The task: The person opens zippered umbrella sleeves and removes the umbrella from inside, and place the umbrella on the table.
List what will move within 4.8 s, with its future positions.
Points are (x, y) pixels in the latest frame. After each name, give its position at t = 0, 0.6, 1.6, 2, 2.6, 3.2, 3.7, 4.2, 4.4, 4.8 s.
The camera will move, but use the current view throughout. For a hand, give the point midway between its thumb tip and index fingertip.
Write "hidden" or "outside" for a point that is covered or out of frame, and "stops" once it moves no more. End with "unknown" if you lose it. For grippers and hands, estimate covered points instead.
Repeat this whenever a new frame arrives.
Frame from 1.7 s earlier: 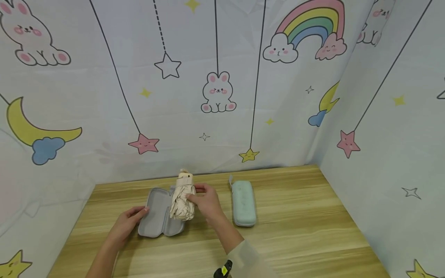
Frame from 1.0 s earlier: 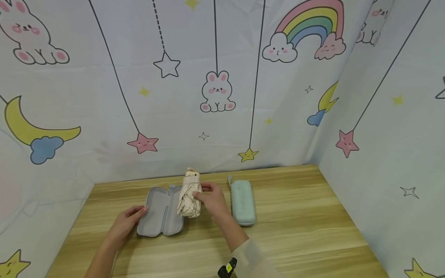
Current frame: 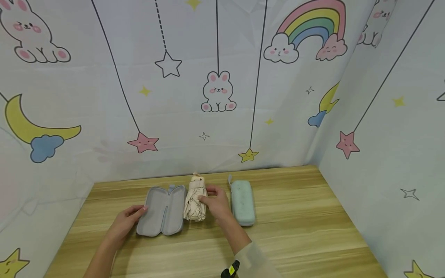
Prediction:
cream folded umbrella: (195, 198) (197, 203) (197, 207) stops
left hand: (144, 205) (144, 205) (144, 205) (144, 205) (144, 204) (145, 202) (145, 199) (146, 196) (148, 196) (157, 196)
right hand: (198, 192) (199, 195) (199, 199) (199, 200) (200, 201) (202, 196) (203, 197) (205, 204) (205, 205) (208, 200)

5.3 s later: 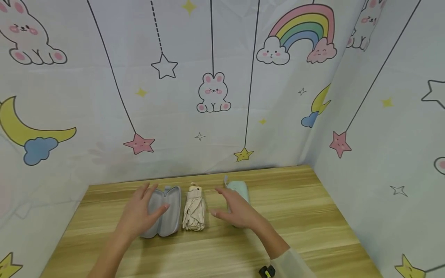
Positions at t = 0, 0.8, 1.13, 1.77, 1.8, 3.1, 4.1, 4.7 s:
left hand: (161, 194) (175, 193) (181, 193) (192, 192) (192, 192) (218, 198) (225, 203) (228, 203)
right hand: (210, 198) (217, 197) (221, 195) (228, 193) (228, 193) (241, 193) (242, 197) (241, 198)

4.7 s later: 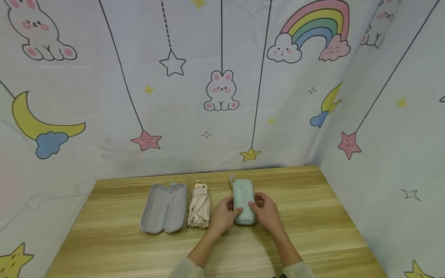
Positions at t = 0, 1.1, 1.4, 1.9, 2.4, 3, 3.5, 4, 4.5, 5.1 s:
left hand: (234, 201) (234, 191) (236, 190) (240, 193) (245, 197) (246, 202) (251, 205) (250, 204) stops
right hand: (247, 196) (248, 196) (249, 195) (254, 187) (253, 186) (247, 197) (252, 202) (252, 198) (252, 196) (253, 194)

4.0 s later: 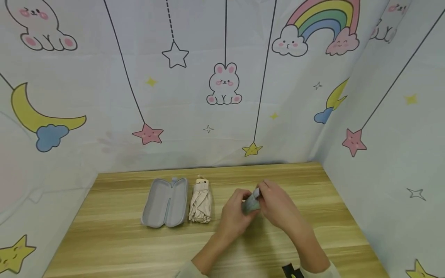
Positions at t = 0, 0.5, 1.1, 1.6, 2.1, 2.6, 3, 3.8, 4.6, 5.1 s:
left hand: (252, 201) (250, 201) (249, 200) (245, 201) (245, 200) (245, 200) (244, 200) (241, 199) stops
right hand: (254, 195) (254, 193) (255, 191) (254, 190) (255, 190) (257, 189) (255, 191) (255, 189) (258, 186) (258, 186)

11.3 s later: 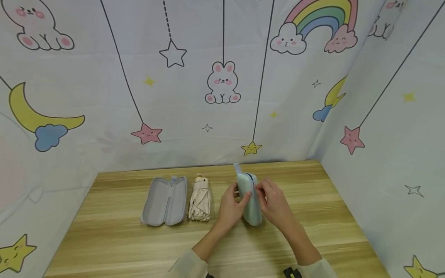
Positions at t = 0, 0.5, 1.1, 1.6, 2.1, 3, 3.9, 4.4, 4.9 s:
right hand: (252, 189) (252, 190) (253, 192) (253, 192) (252, 194) (252, 197) (252, 198) stops

